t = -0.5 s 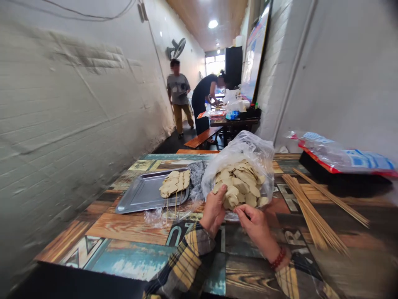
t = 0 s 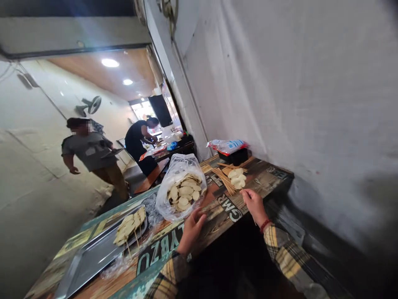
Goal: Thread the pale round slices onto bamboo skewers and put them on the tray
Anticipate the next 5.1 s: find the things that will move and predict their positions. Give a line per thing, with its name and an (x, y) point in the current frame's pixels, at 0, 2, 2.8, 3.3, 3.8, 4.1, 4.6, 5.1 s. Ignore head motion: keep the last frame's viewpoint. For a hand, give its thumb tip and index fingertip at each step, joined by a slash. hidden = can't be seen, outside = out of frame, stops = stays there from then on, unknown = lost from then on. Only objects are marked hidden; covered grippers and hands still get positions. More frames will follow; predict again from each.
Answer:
bamboo skewer of pale slices: (237, 178) (262, 115) (270, 91) (268, 78) stops
left hand: (205, 216)/(202, 209) (210, 152)/(210, 151) (264, 78)/(270, 85) (257, 69)/(264, 74) (268, 67)/(273, 73) (268, 67)/(270, 75) (272, 71)/(273, 81) (270, 68)/(273, 78)
right hand: (242, 192)/(239, 195) (268, 119)/(267, 125) (273, 99)/(269, 111) (271, 85)/(267, 99) (271, 81)/(267, 94) (268, 84)/(264, 96) stops

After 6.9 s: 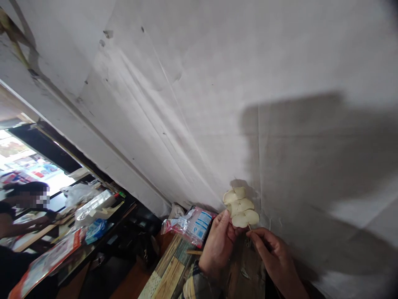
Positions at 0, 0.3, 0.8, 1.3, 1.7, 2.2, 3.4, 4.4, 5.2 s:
bamboo skewer of pale slices: (241, 208) (237, 208) (238, 211) (233, 216) (233, 219) (237, 220) (215, 222) (178, 245) (169, 267)
left hand: (230, 211)/(239, 209) (240, 218)/(242, 212) (244, 217)/(246, 214) (225, 207)/(228, 207) (221, 204)/(225, 204) (228, 203)/(230, 209) (214, 218)/(216, 217) (177, 249)/(182, 245) (153, 266)/(162, 253)
right hand: (250, 235)/(247, 242) (245, 236)/(243, 244) (247, 238)/(244, 246) (241, 243)/(240, 253) (240, 246)/(238, 256) (245, 245)/(240, 249) (226, 247)/(223, 256) (189, 265)/(188, 277) (181, 293)/outside

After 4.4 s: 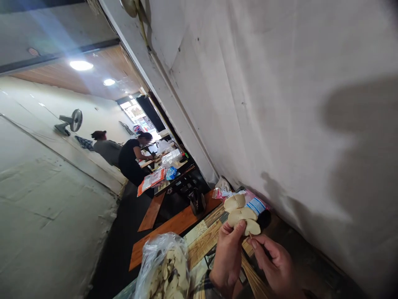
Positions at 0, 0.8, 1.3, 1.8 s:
bamboo skewer of pale slices: (241, 216) (234, 231) (211, 261) (190, 288)
left hand: (244, 221)/(247, 220) (223, 223)/(227, 215) (201, 234)/(208, 238) (164, 278)/(172, 286)
right hand: (252, 241)/(247, 248) (243, 259)/(238, 264) unknown

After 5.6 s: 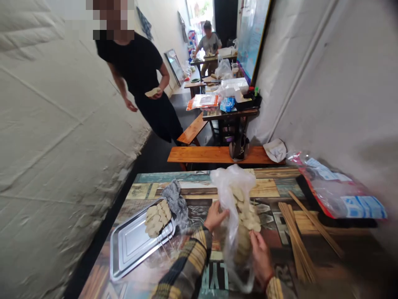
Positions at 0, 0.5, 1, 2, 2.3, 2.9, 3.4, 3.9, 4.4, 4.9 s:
bamboo skewer of pale slices: (250, 218) (294, 255) (287, 285) outside outside (255, 248) (261, 218) (267, 232) (265, 237) (258, 236)
clear plastic bag of pale slices: (236, 221) (241, 219) (240, 216) (248, 219) stops
left hand: (229, 210)/(224, 202) (221, 242)/(223, 227) (218, 206)/(215, 192) outside outside outside/(231, 277) (240, 291)/(235, 279) (245, 291)/(240, 280) (234, 261)/(230, 254) (221, 224)/(220, 220)
right hand: (250, 233)/(246, 234) (283, 270)/(274, 267) unknown

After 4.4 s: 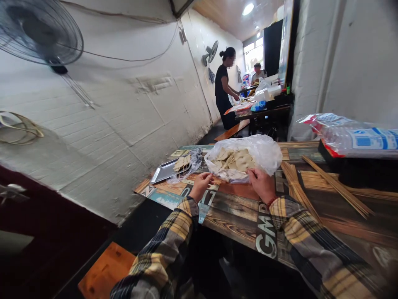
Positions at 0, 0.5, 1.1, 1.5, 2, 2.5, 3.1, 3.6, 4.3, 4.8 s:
bamboo skewer of pale slices: (243, 161) (238, 162) (235, 161) (239, 161) (229, 167) (226, 167) (229, 170) (228, 172) (225, 176) (226, 176)
left hand: (214, 174)/(214, 176) (217, 162)/(218, 162) (213, 164)/(214, 164) (213, 160)/(213, 161) (216, 162)/(217, 159) (217, 161)/(219, 160) (215, 161)/(216, 160) (212, 160)/(213, 160) (210, 159)/(213, 158) (210, 159)/(211, 157)
right hand: (248, 170)/(246, 174) (244, 171)/(242, 177) (238, 169)/(238, 176) (240, 169)/(240, 174) (231, 176)/(231, 182) (228, 176)/(229, 183) (230, 179)/(232, 185) (230, 180)/(232, 186) (228, 184)/(230, 192) (229, 184)/(231, 192)

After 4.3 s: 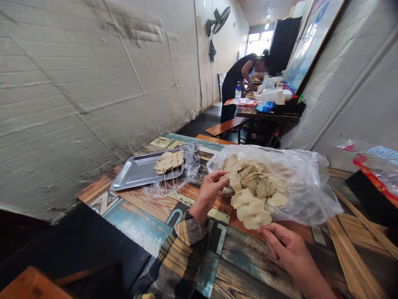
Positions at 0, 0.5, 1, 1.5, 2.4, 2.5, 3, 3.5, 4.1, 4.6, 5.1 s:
left hand: (232, 180)/(231, 176) (232, 179)/(231, 175) (234, 182)/(234, 177) (239, 185)/(237, 178) (236, 187)/(234, 176) (235, 188)/(235, 176) (233, 191)/(237, 176) (238, 191)/(237, 177) (235, 183)/(233, 189) stops
right hand: (262, 231)/(259, 239) (261, 230)/(257, 238) (261, 229)/(256, 236) (262, 229)/(257, 235) (262, 229)/(259, 237) (263, 229)/(260, 239) (265, 230)/(262, 239) (266, 229)/(262, 235) (267, 228)/(262, 231) stops

